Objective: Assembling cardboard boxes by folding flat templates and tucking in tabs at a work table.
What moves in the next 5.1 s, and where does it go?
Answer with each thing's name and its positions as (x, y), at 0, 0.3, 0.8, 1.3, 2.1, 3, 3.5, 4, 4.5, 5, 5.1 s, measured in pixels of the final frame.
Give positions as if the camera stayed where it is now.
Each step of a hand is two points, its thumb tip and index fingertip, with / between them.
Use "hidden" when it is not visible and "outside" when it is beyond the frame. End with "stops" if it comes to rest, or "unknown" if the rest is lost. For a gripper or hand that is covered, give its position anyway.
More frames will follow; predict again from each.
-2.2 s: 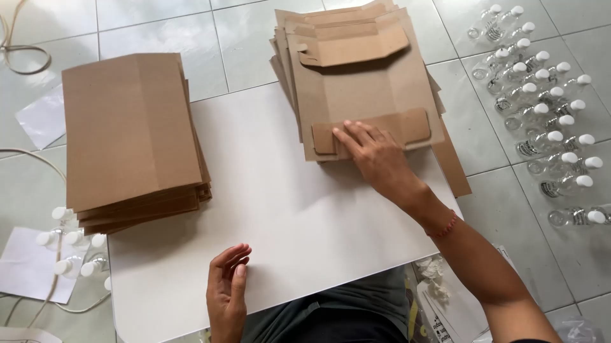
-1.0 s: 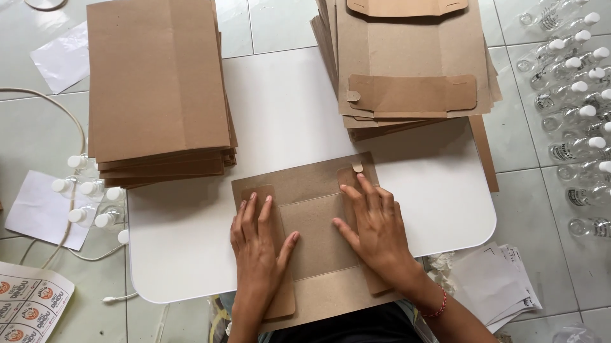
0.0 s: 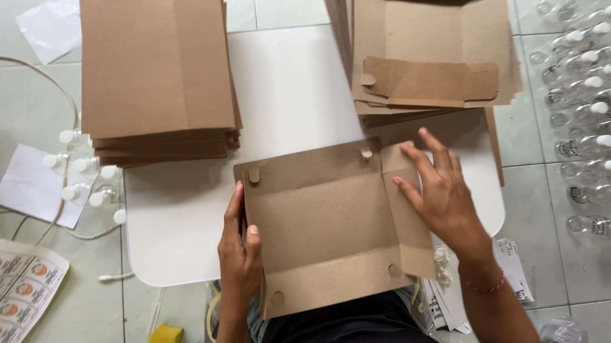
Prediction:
brown cardboard box template: (325, 224) (322, 221) (321, 215) (318, 198) (313, 195) (316, 195) (314, 196) (315, 199) (311, 198) (308, 198) (306, 197)
left hand: (251, 226)/(239, 188) (241, 234)/(231, 193) (239, 233)/(229, 192) (239, 170)/(253, 168) (262, 159)/(259, 164) (262, 159)/(259, 165) (261, 161)/(258, 165) (263, 163)/(259, 167) (261, 162)/(258, 166) (258, 161)/(256, 164) (256, 160)/(253, 165)
right hand: (398, 181)/(404, 146) (379, 163)/(321, 140) (269, 172)/(258, 153) (268, 139)/(277, 141) (272, 154)/(282, 161) (269, 154)/(276, 159) (270, 156)/(275, 160) (274, 158)/(284, 168) (268, 150)/(295, 163) (272, 152)/(274, 153) (266, 151)/(271, 145)

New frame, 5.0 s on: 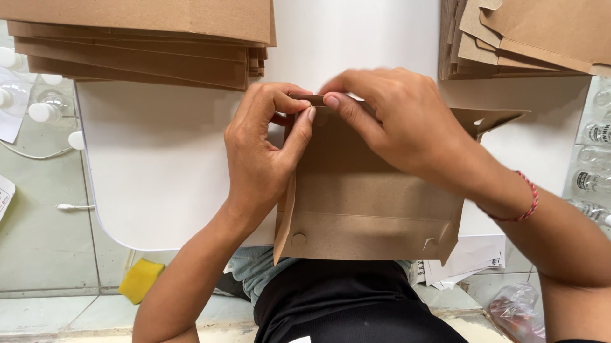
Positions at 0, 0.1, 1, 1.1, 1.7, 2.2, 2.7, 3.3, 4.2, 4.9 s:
brown cardboard box template: (374, 179) (376, 179) (371, 185) (371, 186) (367, 187) (360, 184) (353, 181) (343, 193) stops
left hand: (307, 111)/(304, 116) (305, 110)/(301, 118) (299, 112)/(294, 119) (298, 111)/(293, 115) (289, 113)/(303, 103) (425, 229)/(441, 201) (410, 196)/(414, 146) (401, 189)/(411, 144) (406, 184)/(412, 140) (401, 186)/(405, 145)
right hand: (329, 100)/(324, 99) (328, 99)/(338, 90) (313, 126)/(339, 148) (311, 130)/(338, 152) (389, 133)/(421, 119) (431, 154)/(485, 113) (481, 160)/(513, 103) (464, 158)/(474, 127) (474, 170)/(484, 134) (458, 154)/(453, 152)

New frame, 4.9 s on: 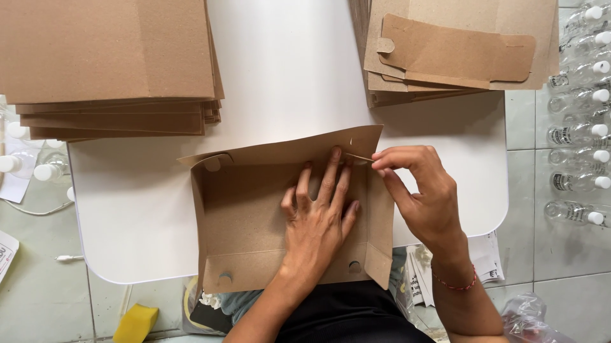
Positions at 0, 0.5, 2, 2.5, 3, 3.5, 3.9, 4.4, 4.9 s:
left hand: (354, 201)/(349, 164) (346, 205)/(349, 176) (350, 203)/(361, 173) (351, 204)/(357, 171) (347, 209)/(350, 172) (343, 205)/(354, 169) (342, 205)/(353, 167) (346, 210)/(360, 169) (344, 211)/(351, 166)
right hand: (383, 166)/(375, 165) (362, 150)/(363, 129) (354, 162)/(368, 163) (356, 161)/(369, 161) (355, 163)/(361, 163) (357, 161)/(379, 165) (354, 153)/(360, 151) (359, 155)/(365, 155) (360, 145)/(366, 152)

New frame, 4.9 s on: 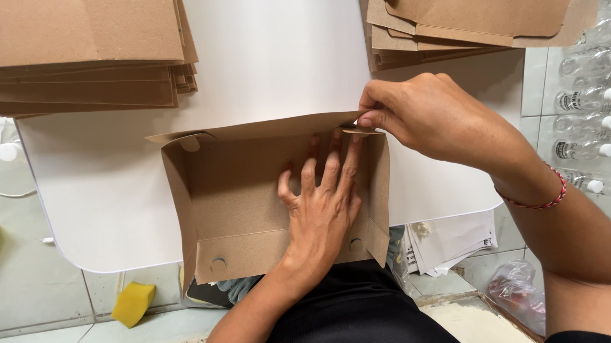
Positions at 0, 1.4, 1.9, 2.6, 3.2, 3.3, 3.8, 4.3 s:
brown cardboard box template: (281, 194) (279, 200) (281, 199) (313, 184) (291, 208) (302, 201) (322, 181) (320, 182)
left hand: (345, 187)/(354, 138) (347, 184)/(349, 140) (354, 225)/(361, 183) (175, 252)/(172, 223) (231, 246)/(148, 236) (210, 249)/(127, 254) (224, 170)/(205, 110) (220, 113)/(238, 91)
right hand: (366, 113)/(372, 121) (391, 130)/(383, 148) (375, 135)/(350, 114) (369, 308)/(356, 256) (378, 136)/(366, 69) (396, 149)/(401, 73) (382, 157)/(389, 91) (298, 97)/(276, 48)

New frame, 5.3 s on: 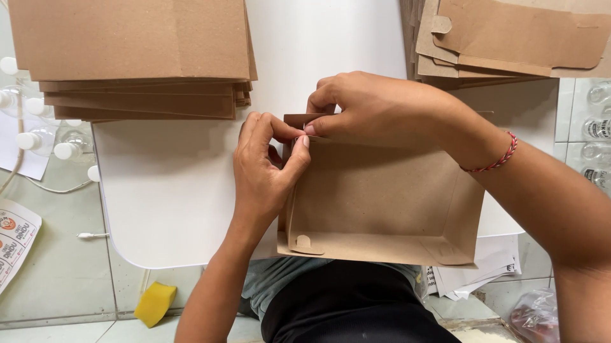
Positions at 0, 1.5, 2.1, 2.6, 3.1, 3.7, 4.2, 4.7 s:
brown cardboard box template: (377, 191) (376, 201) (375, 202) (372, 206) (374, 209) (364, 197) (357, 187) (355, 193)
left hand: (306, 141)/(297, 141) (303, 139)/(298, 146) (302, 139)/(296, 147) (300, 138)/(294, 141) (309, 139)/(305, 132) (280, 143)/(280, 117) (377, 171)/(413, 137) (388, 175)/(418, 136)
right hand: (311, 129)/(330, 137) (315, 131)/(330, 145) (309, 126)/(325, 143) (308, 141)/(320, 138) (327, 141)/(326, 139) (445, 143)/(462, 100) (453, 164)/(484, 124) (459, 167)/(452, 142)

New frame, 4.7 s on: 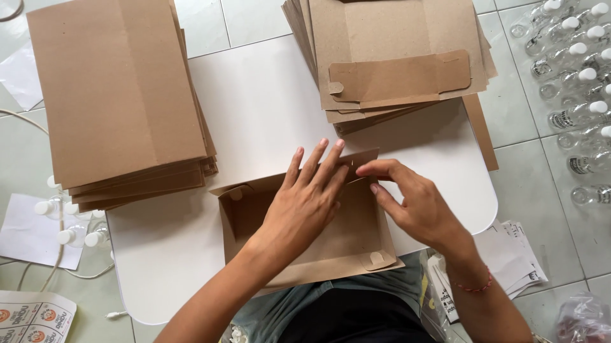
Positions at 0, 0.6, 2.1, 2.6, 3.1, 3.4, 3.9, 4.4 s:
brown cardboard box template: (305, 224) (296, 229) (276, 219) (274, 219) (268, 219) (276, 228) (325, 245) (322, 232)
left hand: (332, 204)/(345, 168) (352, 226)/(360, 191) (337, 208)/(338, 187) (336, 210)/(336, 186) (339, 212)/(336, 186) (288, 269)/(268, 223) (257, 279)/(191, 244) (241, 230)/(235, 204)
right hand: (374, 186)/(361, 168) (351, 173)/(364, 175) (349, 189)/(363, 193) (348, 183)/(360, 184) (345, 196)/(354, 183) (375, 194)/(362, 198) (378, 201)/(384, 139) (383, 202)/(390, 160)

